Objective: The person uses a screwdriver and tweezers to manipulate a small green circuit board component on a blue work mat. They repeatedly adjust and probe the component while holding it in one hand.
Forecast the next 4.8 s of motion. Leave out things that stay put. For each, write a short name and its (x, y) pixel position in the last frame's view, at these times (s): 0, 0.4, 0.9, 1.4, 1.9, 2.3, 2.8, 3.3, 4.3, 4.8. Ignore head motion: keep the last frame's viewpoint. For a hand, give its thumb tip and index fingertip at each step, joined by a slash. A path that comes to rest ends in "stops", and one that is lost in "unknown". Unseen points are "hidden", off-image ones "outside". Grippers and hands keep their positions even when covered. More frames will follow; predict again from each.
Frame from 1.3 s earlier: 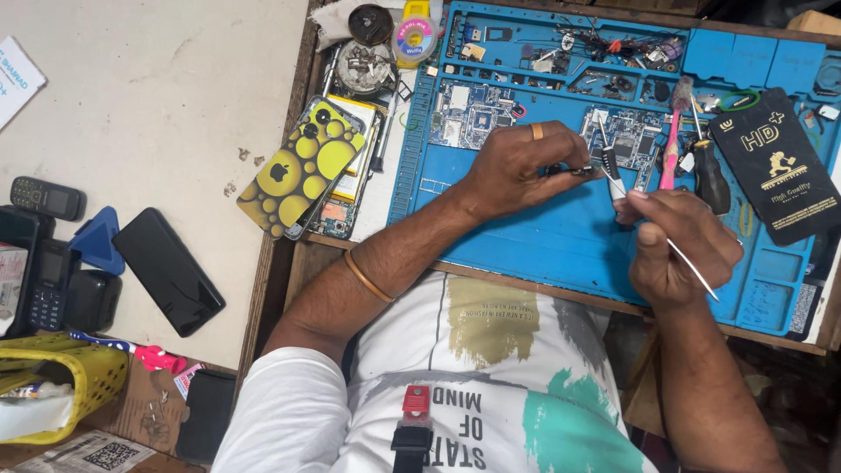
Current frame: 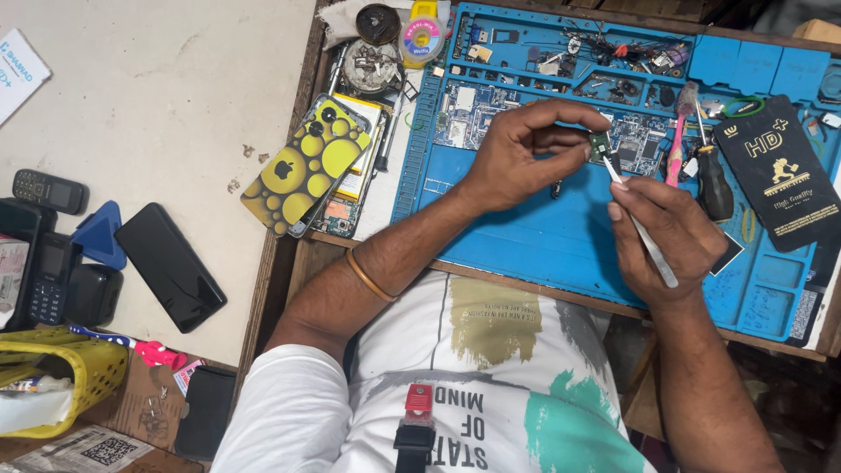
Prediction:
small green circuit board: (599, 145) (599, 142) (606, 153) (609, 162) (614, 162) (613, 164) (612, 163) (611, 168) (603, 158) (606, 158)
metal tweezers: (641, 229) (637, 225) (667, 217) (682, 214) (699, 201) (697, 196) (694, 192) (684, 192) (685, 204) (697, 204)
left hand: (583, 151)/(601, 121) (585, 142)/(599, 115) (587, 153)/(607, 118) (589, 164)/(604, 147) (591, 158)/(613, 135) (591, 158)/(608, 143) (592, 156)/(604, 146) (593, 159)/(605, 152) (587, 154)/(593, 143) (587, 156)/(592, 146)
right hand: (610, 198)/(617, 187) (610, 196)/(615, 186) (639, 195)/(642, 184) (649, 188)/(653, 187) (660, 184)/(664, 188) (660, 181)/(661, 184) (666, 181)/(666, 182) (664, 186)/(661, 185) (650, 187)/(652, 182) (667, 182)/(670, 168)

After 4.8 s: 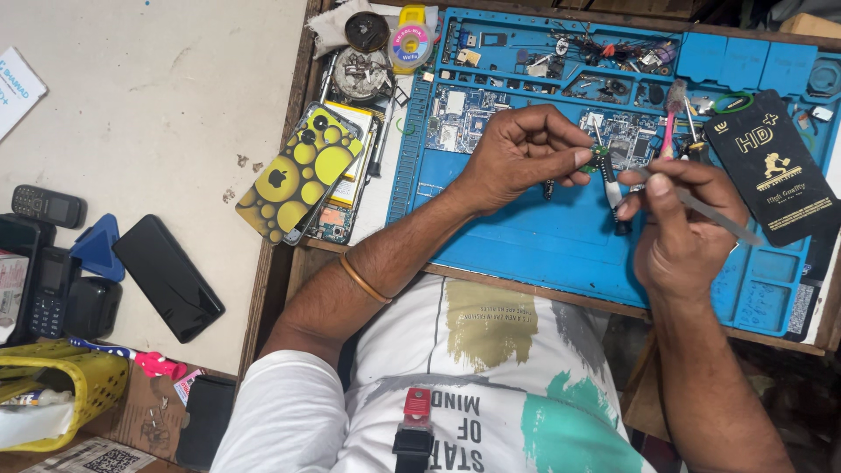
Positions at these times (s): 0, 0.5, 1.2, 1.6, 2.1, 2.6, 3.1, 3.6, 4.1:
small green circuit board: (597, 158) (611, 173) (613, 178) (612, 176) (615, 176) (606, 175) (602, 174) (608, 178) (609, 163)
metal tweezers: (689, 201) (669, 216) (675, 217) (674, 215) (679, 216) (672, 211) (671, 215) (674, 215) (668, 212)
left hand: (578, 156)/(583, 146) (592, 182)/(589, 175) (595, 190)/(588, 184) (594, 184)/(584, 176) (602, 194)/(603, 178) (602, 196)/(612, 158) (598, 193)/(616, 158) (603, 197)/(624, 170) (597, 195)/(611, 164)
right hand: (658, 180)/(661, 166) (618, 188)/(620, 178) (619, 191)/(621, 180) (624, 190)/(619, 182) (625, 186)/(625, 180) (629, 183)/(624, 170) (624, 186)/(622, 171) (624, 187)/(621, 177) (619, 185)/(618, 171)

